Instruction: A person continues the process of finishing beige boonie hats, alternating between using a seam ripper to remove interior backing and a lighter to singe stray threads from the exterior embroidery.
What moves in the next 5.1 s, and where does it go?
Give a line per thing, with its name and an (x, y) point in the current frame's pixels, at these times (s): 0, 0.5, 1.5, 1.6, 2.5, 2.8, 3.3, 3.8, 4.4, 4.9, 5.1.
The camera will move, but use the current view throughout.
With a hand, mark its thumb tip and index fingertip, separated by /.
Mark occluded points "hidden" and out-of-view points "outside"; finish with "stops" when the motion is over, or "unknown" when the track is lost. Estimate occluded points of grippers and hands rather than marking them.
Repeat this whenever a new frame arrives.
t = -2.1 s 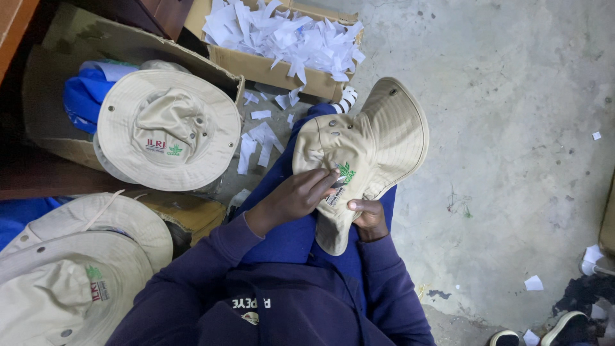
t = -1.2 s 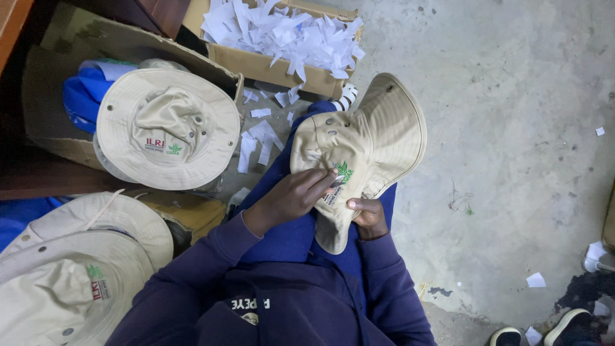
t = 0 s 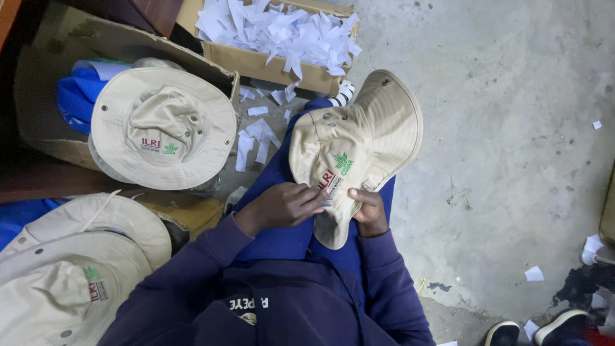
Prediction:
left hand: (324, 215)/(329, 199) (320, 204)/(325, 188) (321, 204)/(322, 194) (323, 206)/(323, 195) (324, 204)/(324, 191) (326, 205)/(324, 191) (325, 204)/(324, 190) (325, 204)/(326, 191) (325, 198)/(327, 189) stops
right hand: (347, 197)/(338, 172) (349, 191)/(338, 171) (354, 191)/(342, 171) (354, 191)/(342, 171) (353, 191)/(341, 172) (355, 190)/(344, 170) stops

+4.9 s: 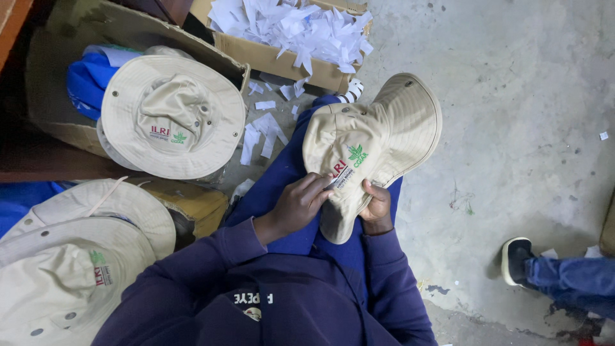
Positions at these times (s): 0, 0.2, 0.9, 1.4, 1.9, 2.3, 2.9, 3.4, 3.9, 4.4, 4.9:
pink thread snips: (325, 187) (325, 187) (330, 190) (330, 189) (331, 190) (331, 189) (331, 191) (314, 178) hidden hidden hidden
left hand: (336, 194)/(336, 185) (337, 195)/(336, 187) (338, 201)/(340, 188) (338, 200)/(339, 188) (340, 199)/(342, 189) (341, 200)/(342, 188) (338, 202)/(340, 191) (332, 188)/(328, 176) (336, 149)/(334, 124) (344, 165)/(351, 150) (345, 158)/(351, 151)
right hand: (365, 184)/(353, 165) (364, 184)/(354, 165) (354, 188)/(351, 163) (355, 187)/(350, 163) (357, 187)/(348, 166) (357, 187)/(350, 167) (358, 187)/(349, 167) (359, 188)/(352, 166) (366, 189)/(364, 156) (369, 195)/(364, 160) (370, 200)/(361, 161)

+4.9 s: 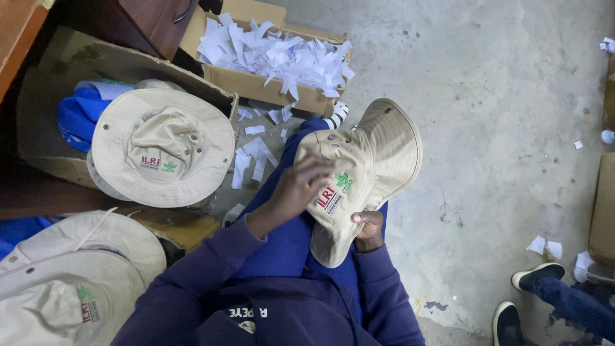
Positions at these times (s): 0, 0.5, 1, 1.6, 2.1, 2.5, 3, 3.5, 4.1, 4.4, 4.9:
beige boonie hat: (355, 173) (354, 175) (355, 175) (359, 178) (344, 183) (311, 157) (333, 171) (330, 175) stops
pink thread snips: hidden (299, 166) (282, 270) (276, 261) stops
white embroidery backing sheet: hidden hidden hidden hidden hidden (306, 176) (332, 196) (331, 196) (329, 203) (341, 210) (311, 198)
left hand: (329, 183)/(334, 176) (318, 175)/(319, 181) (277, 283)/(289, 271) (325, 243)/(307, 256) (315, 217)/(319, 215) (315, 206)/(325, 192) (324, 194)/(326, 194) (329, 198)/(329, 196) (334, 204)/(330, 207) (336, 217)/(347, 212) (297, 181)/(306, 175)
right hand: (357, 222)/(346, 184) (357, 224)/(347, 187) (356, 223)/(353, 184) (361, 214)/(353, 184) (347, 213)/(352, 190) (315, 217)/(305, 204) (341, 202)/(357, 180) (335, 203)/(338, 199) (328, 213)/(336, 205) (337, 198)/(338, 199) (323, 208)/(323, 202)

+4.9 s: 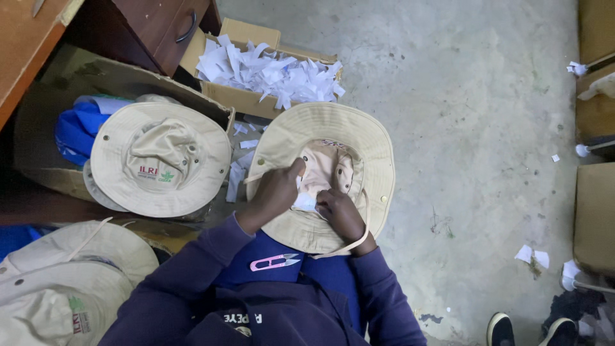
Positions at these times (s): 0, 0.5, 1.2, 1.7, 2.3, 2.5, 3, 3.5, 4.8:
pink thread snips: (274, 262) (274, 262) (274, 262) (274, 262) (274, 262) (274, 262) (274, 262) hidden (180, 172)
white embroidery backing sheet: (306, 200) (300, 200) (304, 201) (317, 191) (300, 202) (294, 206) (311, 201) (311, 197) (314, 202)
left hand: (292, 184)/(300, 178) (299, 200)/(295, 199) (301, 206)/(297, 206) (305, 214)/(306, 216) (306, 217)/(302, 221) (308, 243)/(309, 242) (311, 198)/(316, 186) (304, 257)/(302, 264) (166, 173)/(178, 160)
right hand: (317, 212)/(317, 207) (300, 203)/(300, 199) (298, 200)/(299, 200) (319, 174)/(315, 180) (294, 191)/(291, 187) (289, 183)/(290, 185) (324, 177)/(319, 173) (333, 173)/(328, 170) (314, 223)/(319, 221)

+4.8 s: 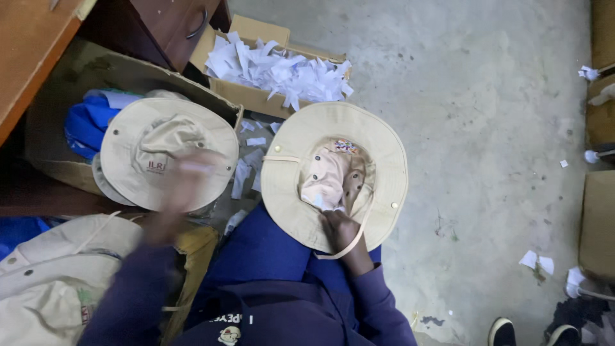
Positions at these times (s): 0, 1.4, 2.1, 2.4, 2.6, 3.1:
beige boonie hat: (334, 178) (304, 194) (308, 194) (309, 192) stops
white embroidery backing sheet: (325, 203) (331, 217) (340, 217) (344, 205) stops
left hand: (181, 167)/(193, 154) (341, 206)/(344, 205) (346, 210)/(354, 213) (354, 196)/(352, 196) (337, 178)/(339, 175) (349, 200)/(356, 198)
right hand: (323, 223)/(328, 222) (345, 213)/(352, 214) (361, 199)/(356, 206) (371, 197)/(367, 203) stops

